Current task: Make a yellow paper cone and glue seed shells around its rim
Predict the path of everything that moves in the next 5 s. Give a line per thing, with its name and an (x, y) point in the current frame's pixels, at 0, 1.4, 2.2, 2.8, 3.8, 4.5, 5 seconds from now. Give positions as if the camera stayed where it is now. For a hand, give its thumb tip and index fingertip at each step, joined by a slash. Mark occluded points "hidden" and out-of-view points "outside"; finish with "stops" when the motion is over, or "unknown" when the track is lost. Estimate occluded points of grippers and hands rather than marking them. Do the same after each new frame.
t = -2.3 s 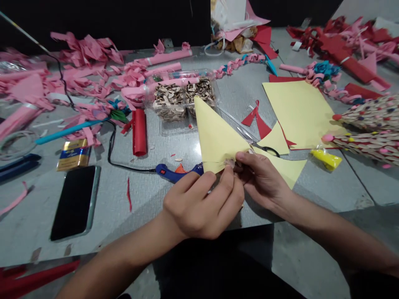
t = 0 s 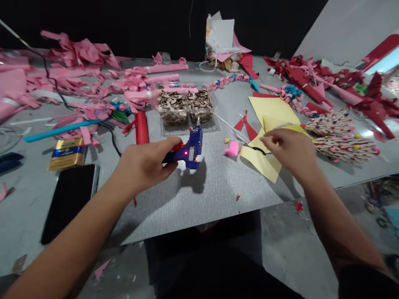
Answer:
blue hot glue gun: (190, 150) (156, 121) (146, 121) (147, 118) (147, 117) (158, 125) (160, 125)
long translucent glue stick: (228, 126) (209, 150) (196, 147) (198, 144) (197, 150) (201, 156) (201, 156)
left hand: (172, 161)/(179, 148) (161, 138)/(151, 126) (157, 140)/(140, 124) (157, 139)/(139, 122) (154, 141)/(132, 120) (161, 145)/(143, 121) (160, 146)/(148, 123)
right hand: (266, 138)/(266, 139) (232, 160)/(240, 171) (224, 163)/(233, 174) (226, 162)/(236, 173) (219, 170)/(234, 182) stops

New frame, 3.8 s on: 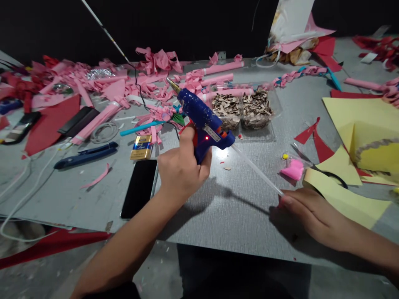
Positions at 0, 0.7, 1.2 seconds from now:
blue hot glue gun: (203, 123) (212, 131) (215, 132)
long translucent glue stick: (257, 171) (262, 181) (261, 179)
left hand: (208, 149)/(191, 126) (214, 155)/(201, 128) (213, 155)/(205, 131)

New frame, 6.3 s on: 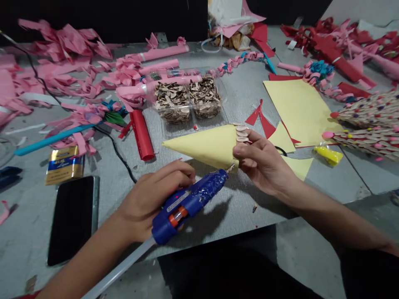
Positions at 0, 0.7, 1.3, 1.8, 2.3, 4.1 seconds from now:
blue hot glue gun: (187, 203) (192, 199) (195, 199) (196, 198) (197, 200) (200, 195)
left hand: (189, 200)/(192, 193) (188, 201)/(186, 196) (186, 202)/(186, 198) (187, 202)/(184, 199) (189, 204)/(183, 200) (182, 195)/(186, 193)
right hand: (230, 155)/(238, 139) (229, 154)/(236, 141) (228, 153)/(234, 141) (228, 151)/(233, 141) (229, 150)/(234, 139) (226, 158)/(236, 148)

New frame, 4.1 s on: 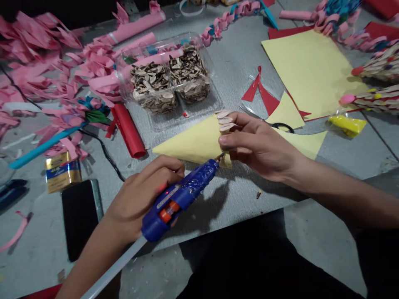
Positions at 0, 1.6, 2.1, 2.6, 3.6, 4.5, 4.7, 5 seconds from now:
yellow paper cone: (195, 141) (257, 84) (261, 77) (263, 68) (296, 24) (287, 42) (285, 44) (268, 66)
blue hot glue gun: (180, 198) (194, 194) (223, 196) stops
long translucent glue stick: (113, 269) (167, 234) stops
left hand: (175, 190)/(178, 188) (167, 172)/(185, 160) (161, 76)/(153, 76) (168, 52)/(160, 57) (322, 106)/(239, 123) (322, 115)/(233, 130) (278, 122)/(222, 138) (164, 56)/(164, 62)
right hand: (215, 146)/(228, 132) (295, 70)/(309, 72) (289, 78)/(287, 80) (296, 77)/(286, 77) (314, 87)/(315, 34) (305, 83)/(298, 72) (306, 79)/(300, 67) (290, 77)/(288, 74)

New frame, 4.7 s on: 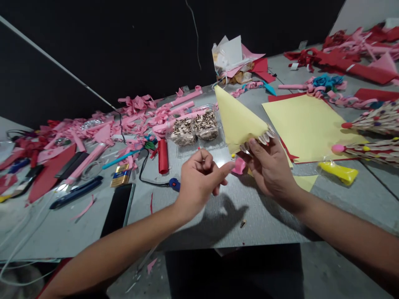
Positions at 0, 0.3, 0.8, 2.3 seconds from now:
yellow paper cone: (238, 122) (238, 129) (239, 131) (234, 132)
left hand: (235, 160)/(207, 166) (191, 119)/(190, 121) (196, 120)/(196, 118) (224, 156)/(229, 158)

